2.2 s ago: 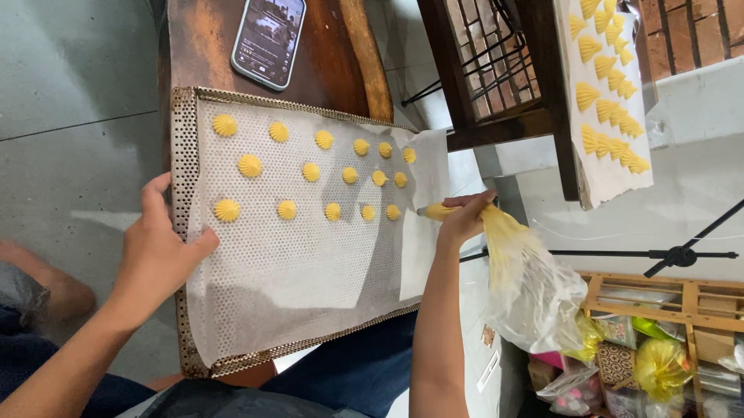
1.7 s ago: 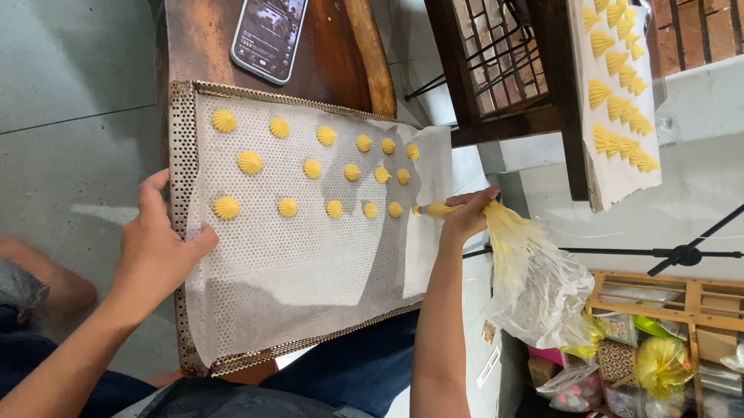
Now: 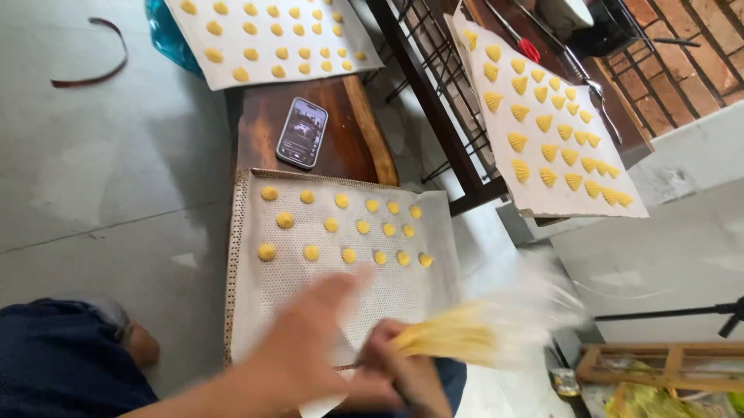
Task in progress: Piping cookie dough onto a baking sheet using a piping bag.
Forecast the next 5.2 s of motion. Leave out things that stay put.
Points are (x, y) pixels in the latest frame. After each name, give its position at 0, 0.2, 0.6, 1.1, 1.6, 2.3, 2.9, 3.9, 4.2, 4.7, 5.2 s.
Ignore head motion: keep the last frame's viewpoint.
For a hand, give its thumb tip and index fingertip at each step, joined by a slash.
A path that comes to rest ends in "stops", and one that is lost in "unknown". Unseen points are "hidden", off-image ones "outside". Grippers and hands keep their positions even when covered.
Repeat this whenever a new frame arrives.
clear plastic piping bag with yellow dough: (465, 333) (473, 349) (476, 365) (445, 383) (380, 381) (440, 341) (378, 319) (368, 314) (368, 314) (409, 305) (415, 318)
left hand: (375, 371)/(354, 268) (453, 409)/(433, 291) (443, 346)/(454, 322) (444, 393)/(428, 392) outside (315, 384)/(303, 316) (193, 252)/(187, 241) (194, 254)/(191, 243) stops

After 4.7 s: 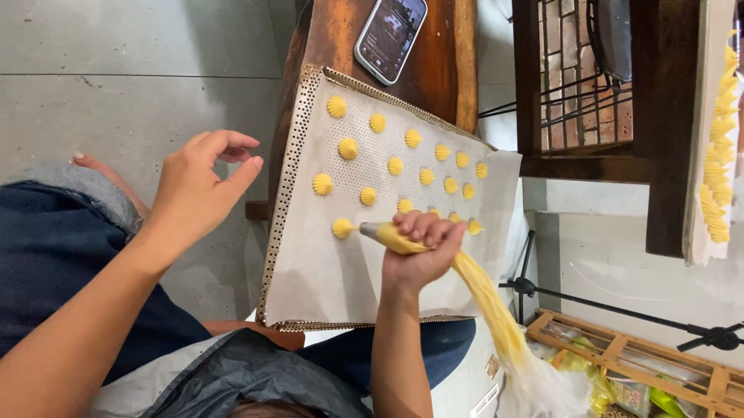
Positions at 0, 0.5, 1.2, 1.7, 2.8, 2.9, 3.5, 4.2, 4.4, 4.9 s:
clear plastic piping bag with yellow dough: (491, 304) (479, 312) (480, 316) (493, 321) (497, 331) (498, 331) (503, 332) (530, 346) (533, 349) (517, 332)
right hand: (468, 225)/(433, 243) (475, 240)/(442, 250) (470, 233)/(438, 246) (475, 234)/(444, 249) (497, 250)/(465, 256) (495, 248)/(464, 255) (497, 248)/(466, 258) (533, 280)/(505, 276) (537, 280)/(503, 274) (514, 255)/(483, 259)

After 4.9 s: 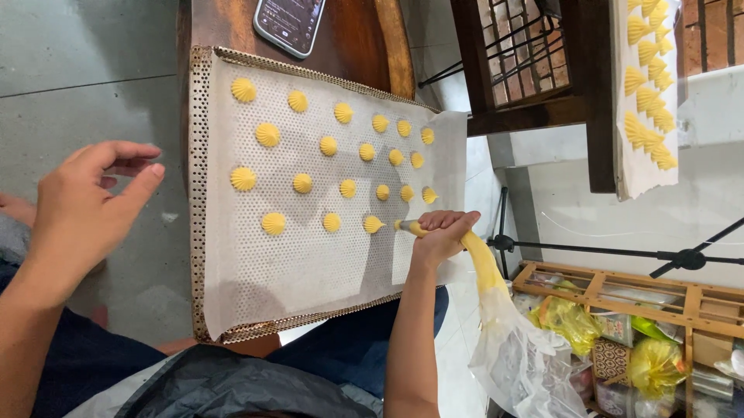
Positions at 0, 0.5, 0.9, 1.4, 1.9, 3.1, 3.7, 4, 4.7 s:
clear plastic piping bag with yellow dough: (493, 293) (498, 292) (508, 298) (530, 315) (500, 293) (518, 297) (538, 323) (441, 400) (278, 416)
left hand: (155, 171)/(149, 153) (153, 172)/(146, 153) (152, 170)/(146, 152) (152, 167)/(144, 150) (155, 165)/(148, 145) (149, 161)/(141, 141) (129, 166)/(121, 153) (212, 347)/(212, 334) outside/(277, 378)
right hand: (479, 216)/(450, 226) (481, 216)/(450, 228) (489, 222)/(458, 232) (527, 242)/(492, 242) (496, 221)/(467, 228) (504, 231)/(475, 235) (525, 255)/(495, 267) (373, 301)/(345, 324) (275, 411)/(309, 349)

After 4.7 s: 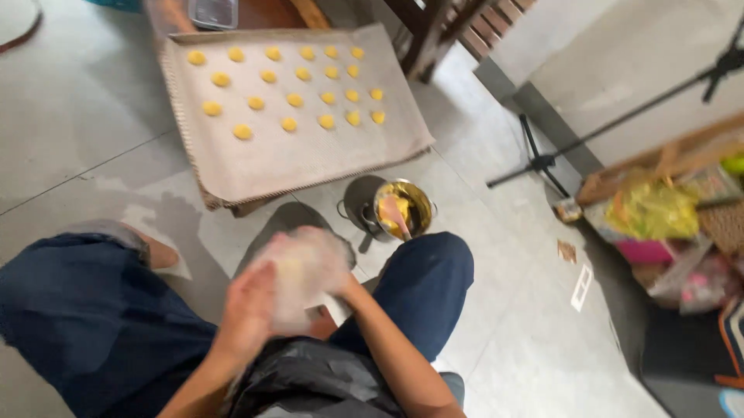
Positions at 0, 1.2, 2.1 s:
clear plastic piping bag with yellow dough: (296, 276) (301, 261) (307, 289)
left hand: (267, 268)/(283, 248) (243, 276)/(263, 269) (252, 282)/(278, 278)
right hand: (293, 274)/(308, 237) (382, 238)/(334, 247) (353, 246)/(335, 251)

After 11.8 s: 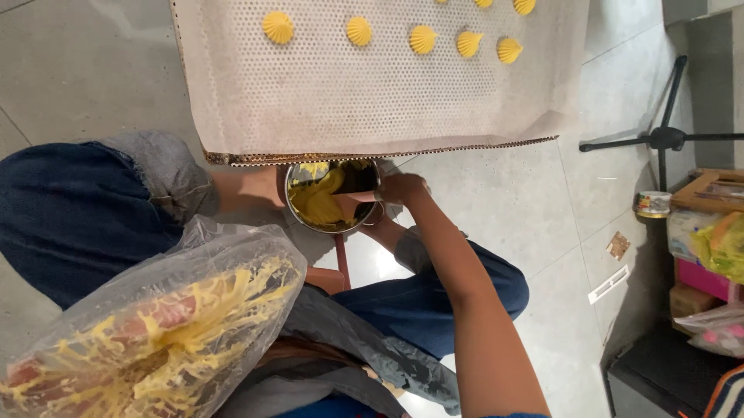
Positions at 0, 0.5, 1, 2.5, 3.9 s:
pink spatula with gray handle: (366, 197) (358, 209) (367, 209) (448, 263) (430, 311)
right hand: (377, 200)/(390, 187) (372, 228)/(388, 218) (388, 224)/(394, 216) (516, 300)/(514, 290) (461, 365)/(481, 378)

